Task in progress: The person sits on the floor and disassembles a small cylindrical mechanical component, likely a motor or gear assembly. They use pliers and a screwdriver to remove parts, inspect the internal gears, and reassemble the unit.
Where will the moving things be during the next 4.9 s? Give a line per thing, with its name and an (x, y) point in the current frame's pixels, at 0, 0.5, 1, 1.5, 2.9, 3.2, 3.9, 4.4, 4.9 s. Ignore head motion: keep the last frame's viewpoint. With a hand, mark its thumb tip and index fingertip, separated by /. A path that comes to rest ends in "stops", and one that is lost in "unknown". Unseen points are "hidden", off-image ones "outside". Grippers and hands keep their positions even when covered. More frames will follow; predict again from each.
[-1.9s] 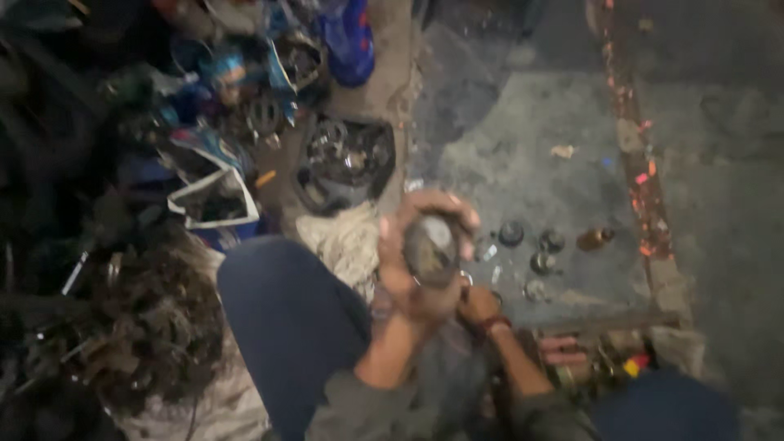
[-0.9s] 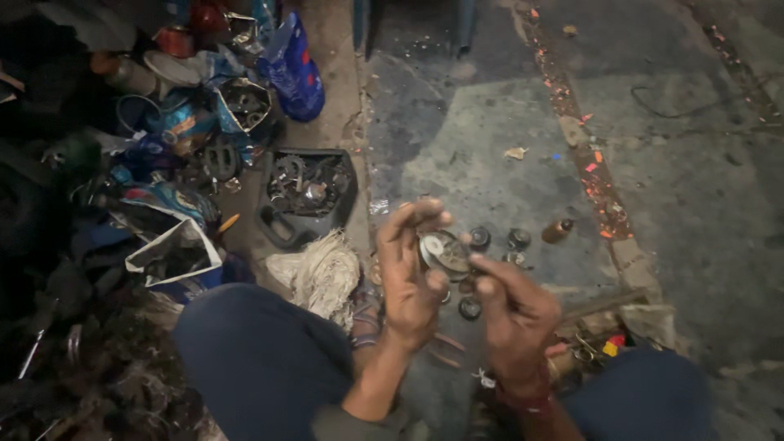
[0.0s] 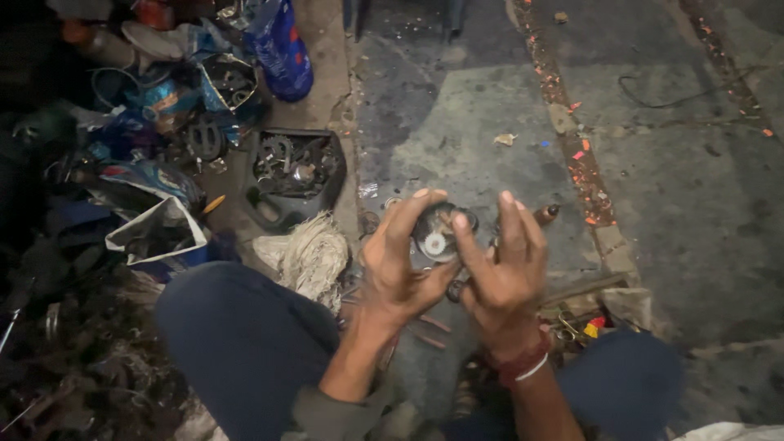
round bell base with white gear and lever: (441, 233) (444, 238) (448, 235) (455, 239) (460, 259) (461, 252) (472, 249) (472, 259) (470, 262)
left hand: (457, 246)/(421, 192) (471, 248)/(412, 200) (450, 250)/(411, 196) (478, 255)/(410, 184) (472, 300)/(444, 184) (481, 289)/(431, 177) (496, 286)/(454, 193) (478, 291)/(451, 184) (483, 295)/(447, 187)
right hand: (479, 259)/(457, 218) (485, 270)/(482, 229) (460, 265)/(463, 237) (491, 271)/(517, 245) (498, 248)/(498, 241) (503, 243)/(503, 236) (521, 265)/(523, 256) (529, 269)/(535, 250) (526, 273)/(539, 247)

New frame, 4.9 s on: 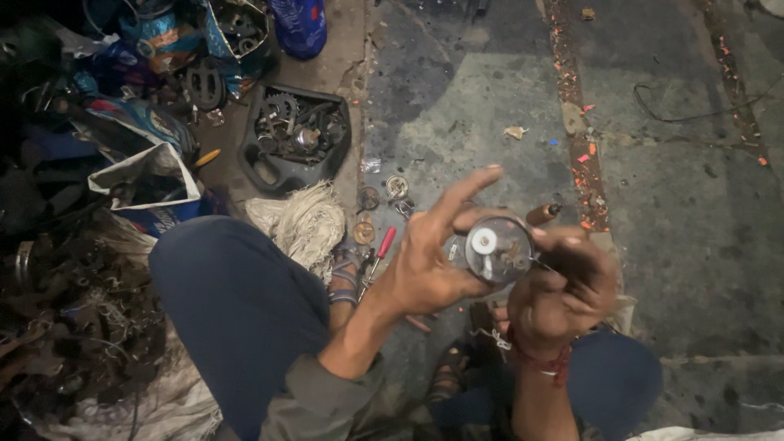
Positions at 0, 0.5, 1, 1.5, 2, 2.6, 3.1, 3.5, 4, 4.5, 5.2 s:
round bell base with white gear and lever: (499, 250) (498, 265) (502, 248) (511, 247) (515, 267) (514, 269) (519, 264) (517, 263) (515, 263) (518, 259) (515, 255)
left hand: (507, 284)/(490, 170) (512, 299)/(489, 175) (514, 283)/(473, 160) (525, 282)/(483, 165) (528, 305)/(494, 175) (528, 307)/(493, 175) (524, 285)/(504, 175) (525, 287)/(497, 173) (532, 299)/(493, 174) (530, 283)/(492, 186) (528, 282)/(487, 211)
right hand: (554, 267)/(568, 244) (508, 289)/(574, 269) (557, 276)/(572, 232) (580, 266)/(577, 224) (533, 293)/(574, 266) (525, 284)/(588, 262) (571, 269)/(586, 251) (559, 287)/(580, 242) (564, 286)/(592, 243) (578, 296)/(586, 243) (566, 280)/(582, 241)

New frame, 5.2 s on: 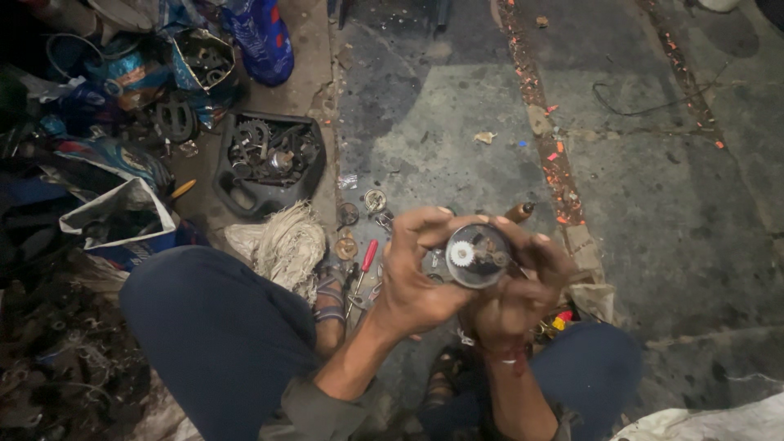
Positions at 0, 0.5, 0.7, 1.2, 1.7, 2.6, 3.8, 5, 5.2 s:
round bell base with white gear and lever: (478, 256) (479, 260) (478, 258) (481, 251) (475, 249) (478, 254) (442, 250) (414, 211) (410, 206)
left hand: (492, 281)/(445, 216) (492, 285)/(454, 205) (497, 290)/(451, 201) (499, 283)/(448, 190) (491, 281)/(445, 185) (492, 285)/(452, 192) (446, 276)/(432, 178) (432, 240)/(371, 150) (429, 233)/(367, 149)
right hand: (527, 275)/(539, 236) (540, 253)/(541, 235) (513, 269)/(520, 244) (538, 266)/(536, 222) (536, 236)/(530, 215) (540, 246)/(536, 232) (476, 278)/(445, 264) (488, 230)/(491, 194) (488, 219)/(483, 197)

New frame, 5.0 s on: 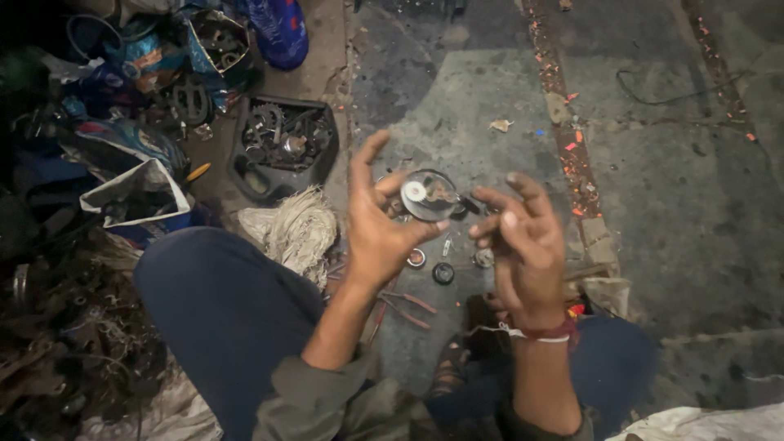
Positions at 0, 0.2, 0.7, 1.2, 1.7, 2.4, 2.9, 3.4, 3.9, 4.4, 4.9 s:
round bell base with white gear and lever: (430, 196) (426, 191) (437, 199) (455, 222) (454, 219) (469, 221) (470, 224) (470, 227) (482, 243) (489, 256) (490, 255)
left hand: (448, 226)/(388, 133) (444, 219)/(384, 132) (453, 228)/(398, 139) (464, 259)/(434, 152) (467, 257)/(421, 144) (479, 251)/(436, 157) (480, 256)/(441, 158) (489, 254)/(447, 166) (494, 271)/(461, 190) (499, 291)/(472, 240) (503, 291)/(484, 244)
right hand: (506, 217)/(511, 181) (506, 206)/(501, 184) (529, 210)/(510, 209) (497, 227)/(507, 197) (488, 244)/(510, 196) (518, 218)/(521, 187) (526, 214)/(525, 192) (531, 231)/(527, 203) (544, 246)/(542, 223) (509, 270)/(554, 229) (553, 243)/(557, 229)

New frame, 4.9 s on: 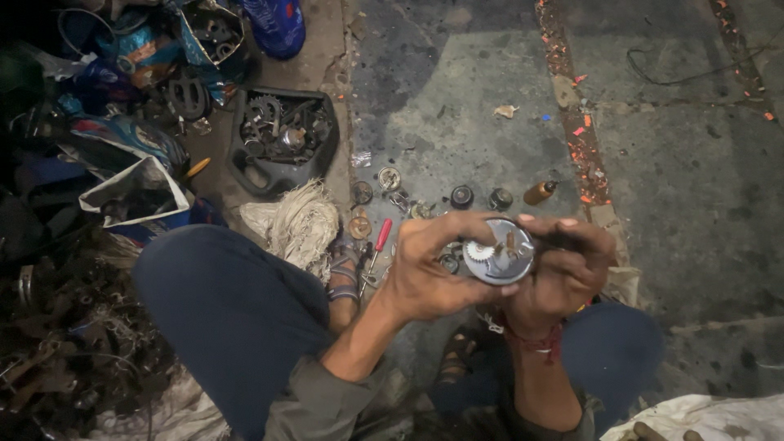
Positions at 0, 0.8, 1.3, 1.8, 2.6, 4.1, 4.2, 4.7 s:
round bell base with white gear and lever: (497, 251) (496, 251) (490, 247) (483, 238) (443, 206) (245, 177) (239, 175) (246, 179)
left hand: (511, 289)/(490, 240) (508, 285)/(489, 235) (497, 289)/(471, 201) (502, 269)/(462, 184) (464, 237)/(409, 162) (288, 192)/(180, 151) (289, 192)/(183, 151) (290, 196)/(190, 157)
right hand: (563, 237)/(567, 223) (558, 245)/(560, 231) (559, 249)/(567, 223) (549, 244)/(544, 215) (541, 227)/(538, 183) (455, 241)/(454, 236) (469, 230)/(467, 224) (468, 243)/(469, 235)

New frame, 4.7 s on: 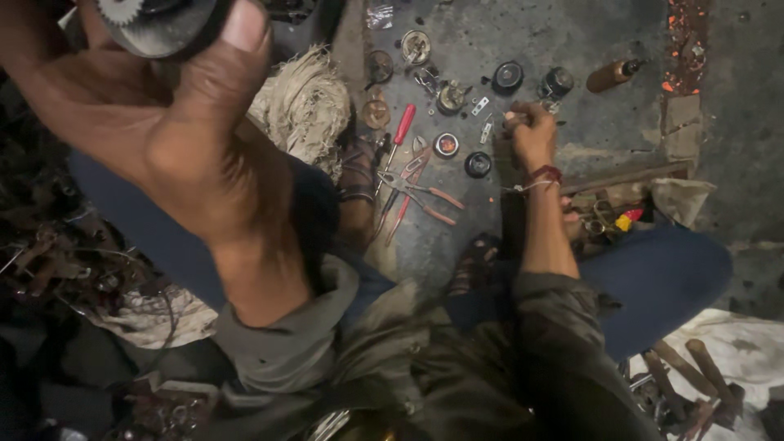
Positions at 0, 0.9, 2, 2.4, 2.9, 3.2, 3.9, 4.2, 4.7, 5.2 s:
round bell base with white gear and lever: (159, 15) (145, 22) hidden hidden hidden hidden outside outside (410, 52) (419, 145)
small metal bell base with rusty gear mechanism: (530, 145) (530, 145) (530, 145) (530, 145) (530, 145) (530, 145) (530, 145) (530, 145) (509, 135) (516, 113)
left hand: (258, 58)/outside (247, 57)/outside (235, 73)/(45, 4) (229, 69)/outside (244, 62)/outside (259, 61)/outside (245, 23)/outside (351, 17)/outside (443, 66)/(392, 23) (430, 166)/(410, 134)
right hand: (510, 117)/(514, 106) (514, 104)/(523, 109) (518, 115)/(532, 96) (529, 112)/(539, 92) (564, 103)/(572, 89) (470, 133)/(478, 116) (381, 145)/(379, 129) (434, 136)/(427, 123) (531, 144)/(538, 120) (541, 132)/(544, 97)

